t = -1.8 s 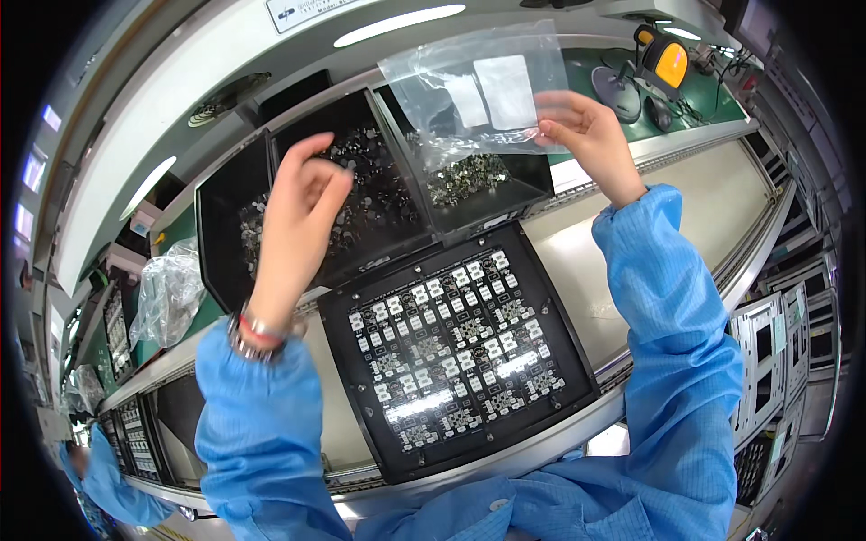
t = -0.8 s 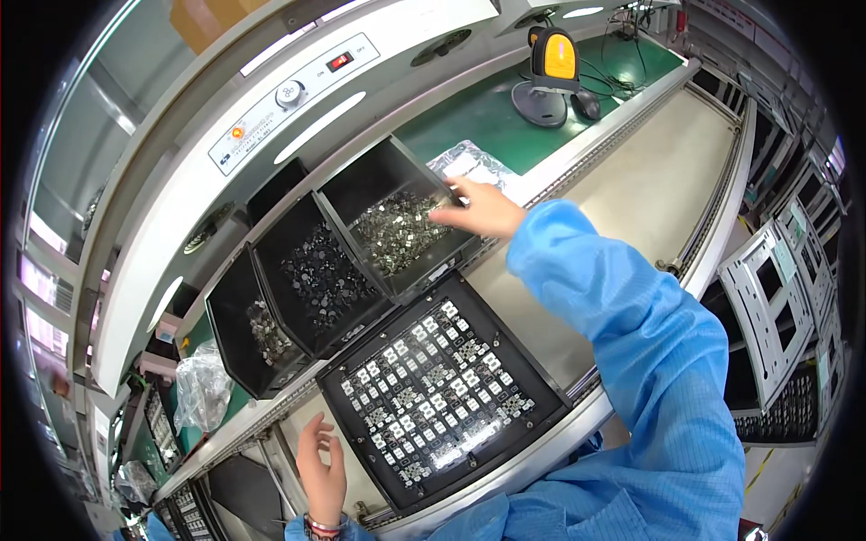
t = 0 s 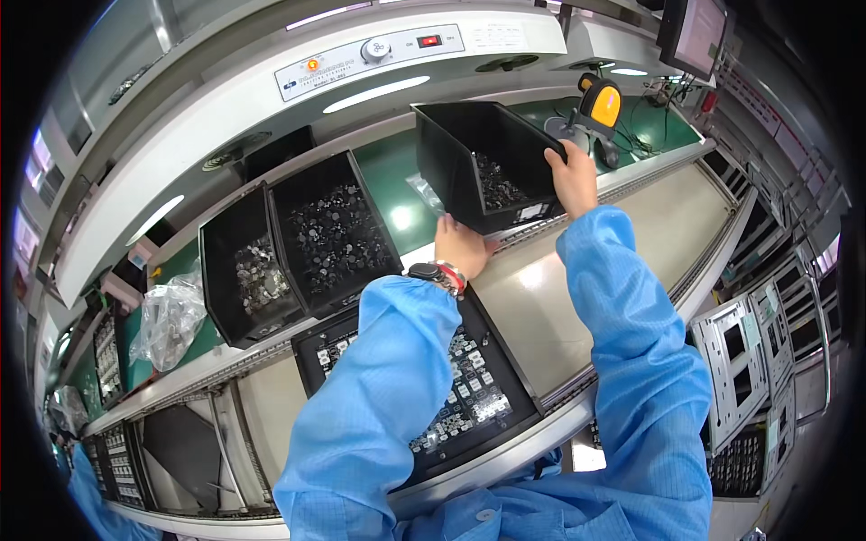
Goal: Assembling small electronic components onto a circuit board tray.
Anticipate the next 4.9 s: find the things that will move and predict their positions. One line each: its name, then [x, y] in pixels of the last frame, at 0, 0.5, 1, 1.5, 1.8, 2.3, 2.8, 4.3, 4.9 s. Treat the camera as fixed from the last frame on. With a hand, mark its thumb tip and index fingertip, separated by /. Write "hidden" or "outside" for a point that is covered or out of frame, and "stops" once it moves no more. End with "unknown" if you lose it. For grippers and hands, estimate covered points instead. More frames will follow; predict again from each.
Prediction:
clear plastic bag with white labels: [428, 195] [393, 199] hidden hidden hidden hidden hidden hidden hidden
black bin of shiny silver components: [487, 165] [445, 180] [417, 189] [413, 198] stops
black tray of circuit boards: [422, 376] [422, 376] [400, 383] [458, 368] stops
small silver component: hidden hidden hidden hidden [424, 206] [393, 231] [385, 323] hidden hidden
left hand: [496, 243]/[471, 227] [438, 371]/[431, 337] [334, 445]/[296, 409] [355, 365]/[359, 330] [378, 295]/[384, 284] [358, 265]/[356, 262] [376, 254]/[368, 250] [372, 342]/[375, 330] [368, 339]/[373, 328]
right hand: [544, 149]/[551, 143] [493, 166]/[495, 161] [466, 187]/[475, 167] [414, 224]/[407, 219] [420, 212]/[420, 210] [404, 235]/[396, 231] [395, 328]/[385, 320] [428, 210]/[425, 205] [432, 205]/[426, 201]

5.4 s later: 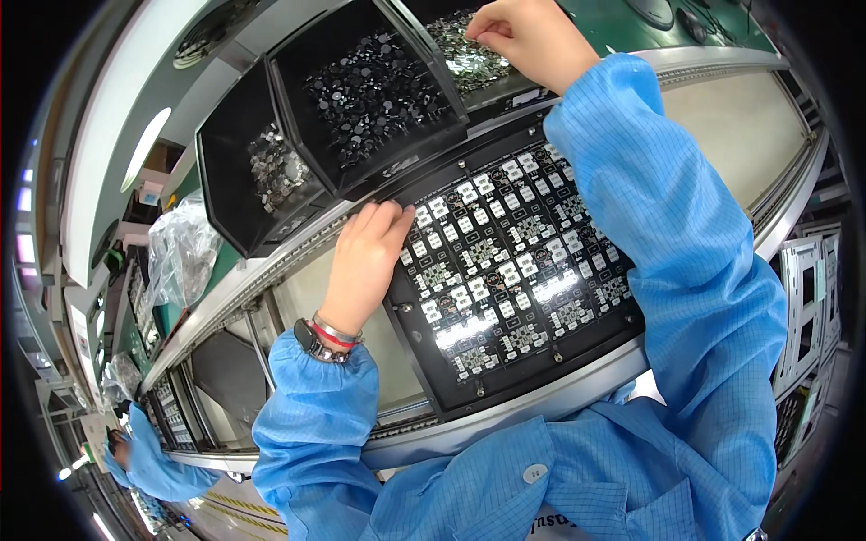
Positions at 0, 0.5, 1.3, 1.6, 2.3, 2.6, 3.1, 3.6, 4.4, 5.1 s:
black tray of circuit boards: [507, 261] [507, 261] [507, 261] [507, 261] [507, 261] [507, 261] [498, 264] [490, 270] stops
small silver component: [470, 39] [484, 37] [505, 71] [527, 84] [533, 105] [535, 106] [498, 239] [469, 291] [462, 301] hidden
small black disc component: hidden hidden hidden hidden hidden hidden hidden hidden [374, 132] [439, 298]
left hand: [400, 240]/[410, 211] [397, 232]/[407, 210] [407, 215]/[409, 205] [406, 219]/[401, 216] [407, 230]/[404, 230] [404, 237]/[397, 218] [416, 292]/[382, 245] [367, 149]/[369, 141] [368, 137]/[361, 135] [432, 306]/[437, 294]
right hand: [489, 36]/[478, 31] [498, 32]/[489, 26] [521, 73]/[509, 64] [541, 84]/[528, 73] [549, 104]/[538, 96] [552, 107]/[541, 99] [514, 233]/[505, 232] [482, 286]/[475, 283] [476, 297]/[465, 293] [450, 86]/[448, 76]

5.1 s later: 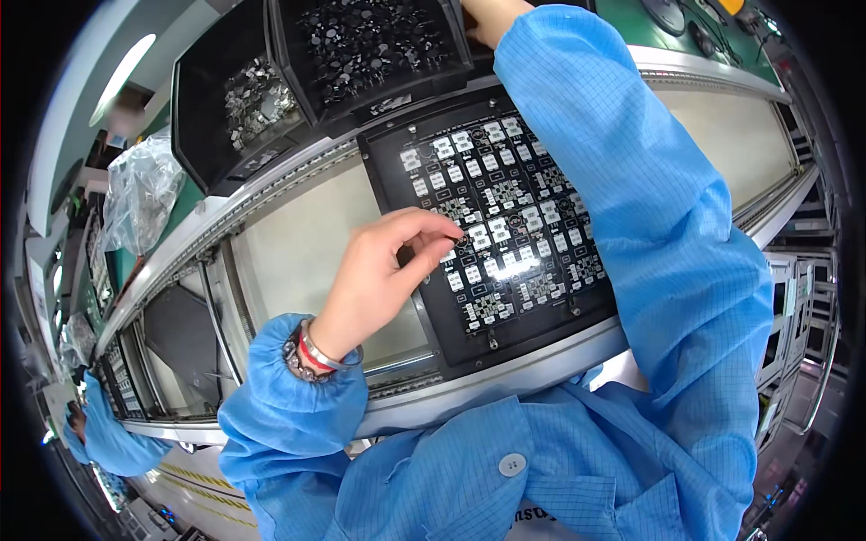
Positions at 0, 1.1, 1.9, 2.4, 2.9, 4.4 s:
small silver component: hidden [523, 28] [478, 139] hidden hidden hidden
small black disc component: hidden hidden hidden [447, 44] [468, 134] [458, 142]
left hand: [447, 249]/[455, 235] [448, 250]/[460, 232] [403, 60]/[409, 55] [431, 54]/[437, 37] [455, 140]/[465, 130] [451, 146]/[454, 136]
right hand: [475, 32]/[473, 23] [531, 28]/[528, 21] [487, 140]/[482, 132] [506, 76]/[511, 55] [509, 28]/[501, 22] [531, 3]/outside

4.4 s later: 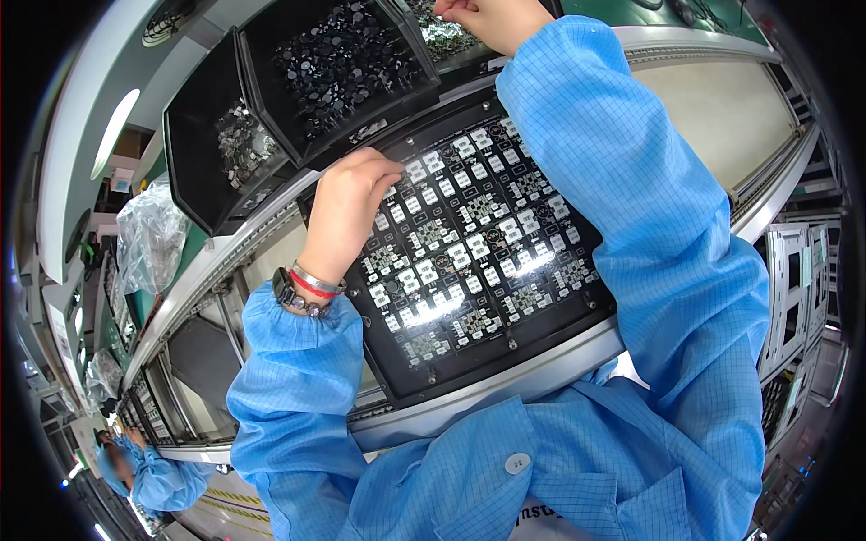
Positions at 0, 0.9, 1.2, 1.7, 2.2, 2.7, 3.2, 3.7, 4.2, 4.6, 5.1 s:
black tray of circuit boards: [463, 242] [463, 242] [463, 242] [463, 242] [463, 242] [463, 242] [463, 242] [463, 242] [438, 265] [468, 241] [469, 242]
small silver component: [437, 15] [424, 70] [432, 272] [436, 273] hidden hidden hidden hidden hidden hidden hidden
small silver component: hidden hidden hidden hidden hidden hidden hidden hidden [484, 61] [465, 150] hidden
small black disc component: hidden hidden hidden [377, 79] [380, 173] [438, 282] [431, 277] [428, 288] hidden hidden hidden
left hand: [395, 178]/[397, 168] [380, 198]/[401, 176] [359, 92]/[369, 69] [351, 77]/[356, 76] [350, 190]/[377, 163] [424, 291]/[433, 274] [424, 290]/[427, 273] [422, 298]/[423, 282] [327, 308]/[292, 280] [342, 246]/[337, 206] [365, 103]/[373, 94]
right hand: [452, 13]/[444, 10] [444, 69]/[430, 67] [453, 269]/[437, 265] [456, 274]/[441, 264] [457, 125]/[451, 107] [470, 23]/[458, 15] outside [478, 0]/outside [500, 59]/[488, 56] [484, 149]/[477, 142] [472, 143]/[467, 124]

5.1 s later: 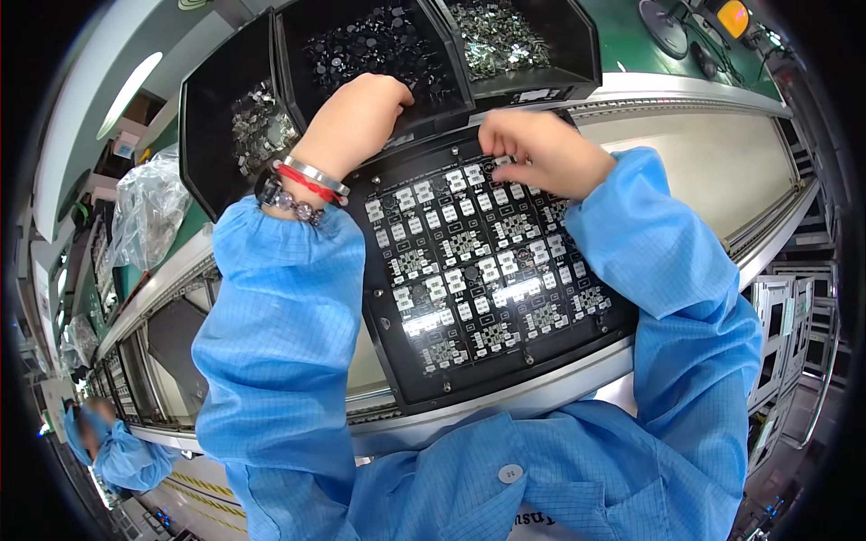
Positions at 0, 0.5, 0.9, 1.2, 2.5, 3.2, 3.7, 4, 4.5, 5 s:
small silver component: hidden hidden [488, 36] [499, 29] [500, 272] hidden hidden hidden hidden hidden
small silver component: hidden hidden hidden hidden hidden hidden [478, 58] [499, 27] [570, 76] [579, 118]
small black disc component: [407, 104] [446, 121] [484, 160] [483, 159] hidden hidden hidden hidden hidden hidden
left hand: [391, 110]/[399, 101] [417, 127]/[437, 116] [468, 172]/[485, 149] [470, 170]/[487, 151] [381, 110]/[392, 100] [372, 96]/[372, 96] [400, 90]/[400, 88] [412, 92]/[402, 96] [445, 107]/[425, 108] [513, 230]/[530, 214]
right hand: [493, 166]/[492, 147] [480, 73]/[464, 63] [498, 38]/[489, 32] [511, 30]/[509, 27] [509, 272]/[509, 268] [518, 77]/[515, 59] [485, 60]/[482, 56] [502, 28]/[499, 25] [583, 81]/[573, 75] [590, 121]/[582, 116]

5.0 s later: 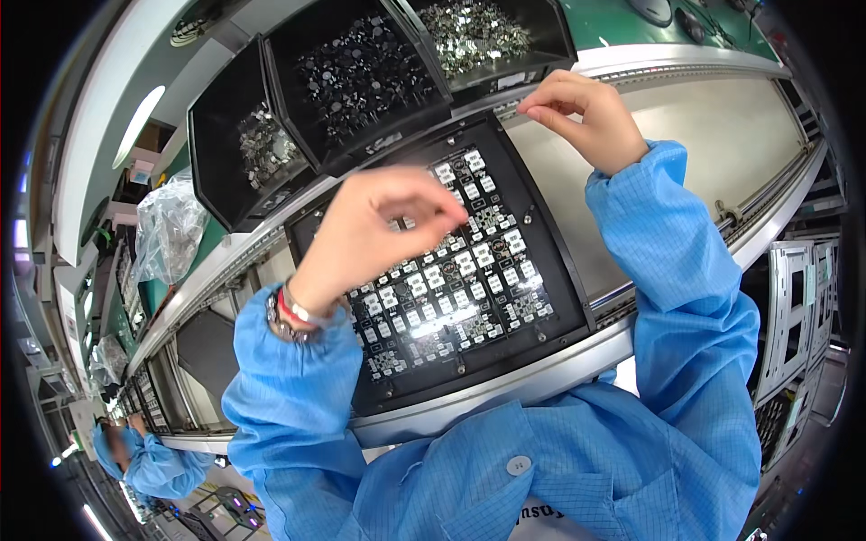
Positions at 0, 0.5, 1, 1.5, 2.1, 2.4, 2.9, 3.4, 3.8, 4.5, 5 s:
small silver component: [521, 111] [516, 125] [511, 133] [489, 145] [461, 160] [425, 180] [421, 183] hidden hidden hidden hidden
small black disc component: [461, 222] [437, 263] [425, 268] [421, 269] hidden hidden hidden hidden hidden hidden hidden
small black disc component: hidden hidden hidden hidden hidden hidden hidden [394, 89] [400, 164] [416, 182] [419, 183]
left hand: [443, 229]/[458, 213] [428, 265]/[438, 255] [417, 277]/[425, 257] [416, 279]/[421, 260] [375, 204]/[386, 180] [366, 118]/[377, 103] [366, 103]/[372, 102] [384, 103]/[382, 87] [383, 179]/[394, 160] [405, 194]/[412, 173] [408, 194]/[424, 178]
right hand: [533, 112]/[525, 108] [527, 125]/[519, 122] [520, 134]/[515, 129] unknown

